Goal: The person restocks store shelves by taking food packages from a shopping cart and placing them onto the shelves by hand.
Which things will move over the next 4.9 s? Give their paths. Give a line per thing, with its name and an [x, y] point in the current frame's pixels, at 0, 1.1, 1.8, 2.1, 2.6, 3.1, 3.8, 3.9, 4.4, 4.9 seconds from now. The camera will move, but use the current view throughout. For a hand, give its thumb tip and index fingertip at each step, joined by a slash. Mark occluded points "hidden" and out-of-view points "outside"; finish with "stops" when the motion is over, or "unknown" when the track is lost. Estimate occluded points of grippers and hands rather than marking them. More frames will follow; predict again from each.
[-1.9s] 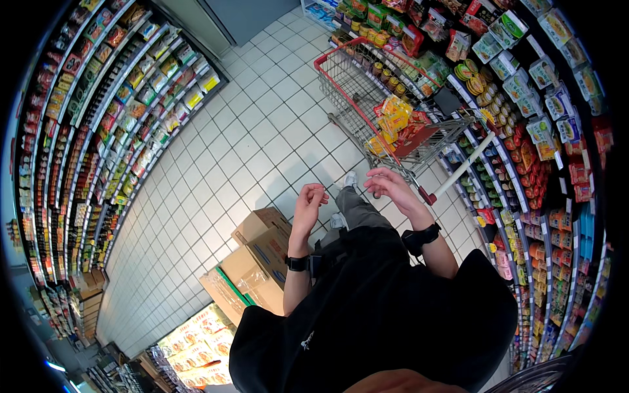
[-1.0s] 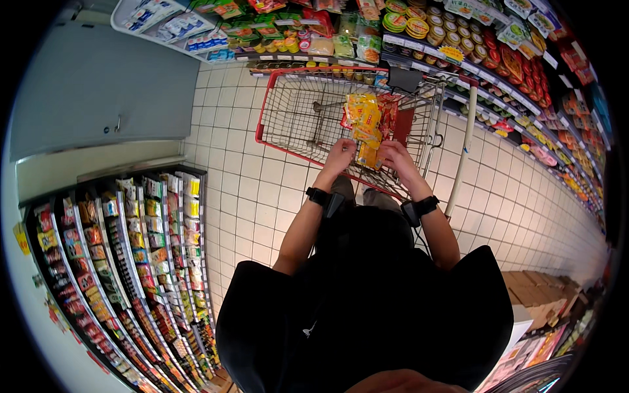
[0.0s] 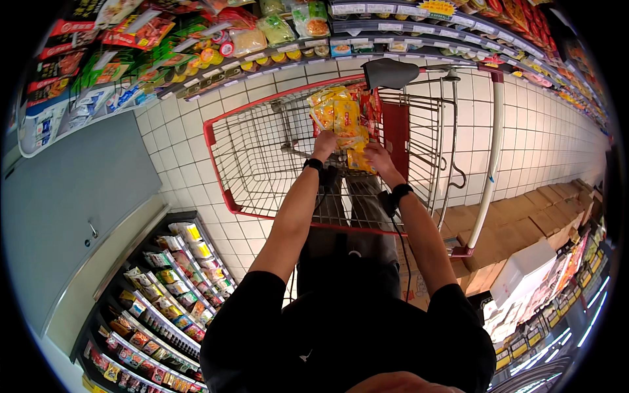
yellow food pouch: [346, 117] [351, 115] [357, 137] [363, 158] [392, 238] [376, 315] [407, 346] [419, 345] [485, 334] [517, 320]
left hand: [334, 144]/[335, 145] [346, 124]/[340, 125] [339, 139]/[339, 142] [344, 155]/[345, 152] [372, 202]/[369, 193] [368, 262]/[371, 248] [400, 286]/[405, 270] [409, 284]/[415, 270] [476, 286]/[478, 274] [506, 283]/[506, 275]
right hand: [364, 152]/[364, 147] [367, 166]/[363, 164] [373, 154]/[378, 148] [373, 153]/[374, 148] [392, 198]/[392, 192] [383, 253]/[380, 243] [412, 295]/[411, 285] [420, 297]/[419, 286] [475, 296]/[477, 284] [505, 287]/[507, 279]

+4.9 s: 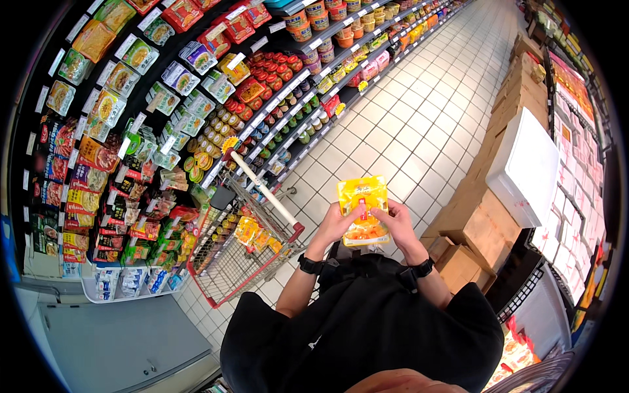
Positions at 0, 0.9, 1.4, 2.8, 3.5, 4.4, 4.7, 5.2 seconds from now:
yellow food pouch: [364, 210] [329, 110] [294, 88] [244, 69] [240, 69] [238, 72] stops
left hand: [362, 208]/[364, 204] [345, 137]/[345, 136] [311, 116]/[313, 119] [251, 94]/[247, 94] [246, 91]/[242, 91] [244, 101]/[243, 100] stops
right hand: [373, 211]/[370, 205] [347, 126]/[344, 125] [315, 100]/[312, 101] [262, 79]/[260, 80] [257, 77]/[257, 79] [248, 77]/[249, 79] [247, 77]/[248, 78] [263, 80]/[262, 77]

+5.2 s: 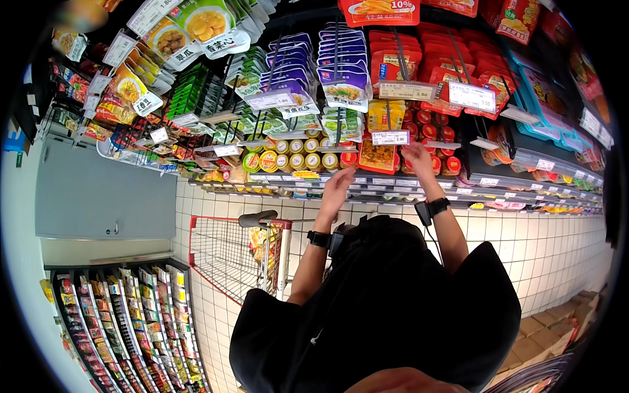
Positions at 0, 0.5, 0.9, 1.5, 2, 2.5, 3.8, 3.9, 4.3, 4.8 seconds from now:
left hand: [350, 178]/[352, 168] [337, 208]/[341, 197] [318, 250]/[323, 239] [304, 302]/[307, 291] [311, 342]/[309, 332] [300, 367]/[295, 359] [240, 365]/[242, 358] [235, 357]/[235, 350] [217, 325]/[220, 319] [216, 291]/[219, 285]
right hand: [404, 151]/[408, 144] [408, 196]/[402, 194] [385, 246]/[379, 241] [345, 294]/[334, 279] [354, 316]/[340, 303] [323, 349]/[311, 341] [237, 353]/[235, 349] [230, 346]/[229, 342] [219, 319]/[218, 316] [232, 294]/[231, 290]

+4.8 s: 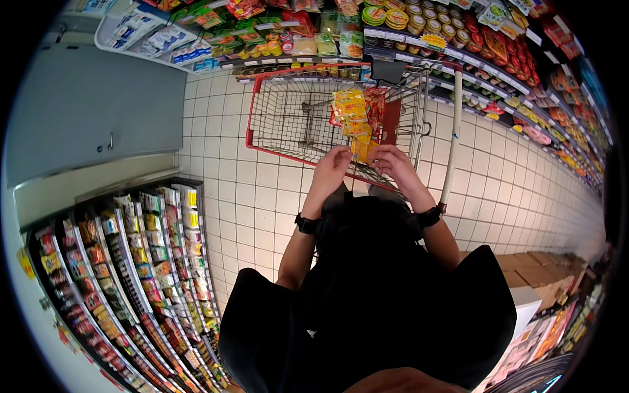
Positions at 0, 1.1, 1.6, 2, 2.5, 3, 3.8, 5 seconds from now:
yellow food pouch: [356, 129] [356, 129] [359, 136] [358, 139] [359, 137] [350, 133] [355, 163] [495, 227]
left hand: [348, 156]/[348, 148] [342, 129]/[346, 135] [345, 136]/[345, 141] [348, 144]/[345, 145] [351, 144]/[351, 146] [336, 144]/[338, 146] [343, 172]/[346, 171] [497, 226]/[494, 223]
right hand: [382, 154]/[376, 150] [365, 135]/[361, 136] [364, 142]/[361, 145] [369, 141]/[363, 145] [369, 141]/[364, 144] [368, 144]/[371, 145] [360, 183]/[364, 174] [488, 243]/[491, 236]

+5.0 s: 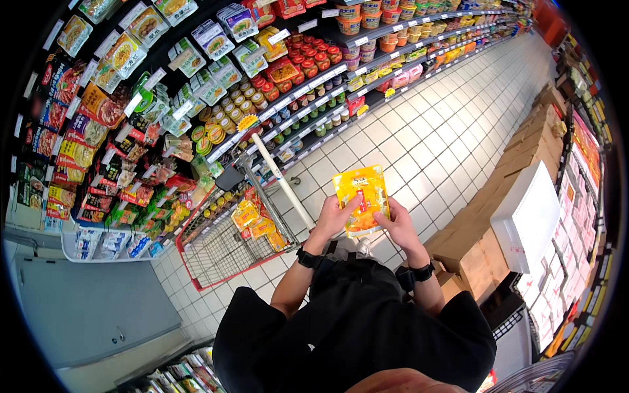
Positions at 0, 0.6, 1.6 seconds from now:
yellow food pouch: [362, 199] [353, 138] [308, 87]
left hand: [358, 198]/[361, 197] [348, 134]/[350, 136] [295, 89]/[294, 89]
right hand: [373, 216]/[372, 208] [367, 139]/[364, 140] [323, 87]/[320, 88]

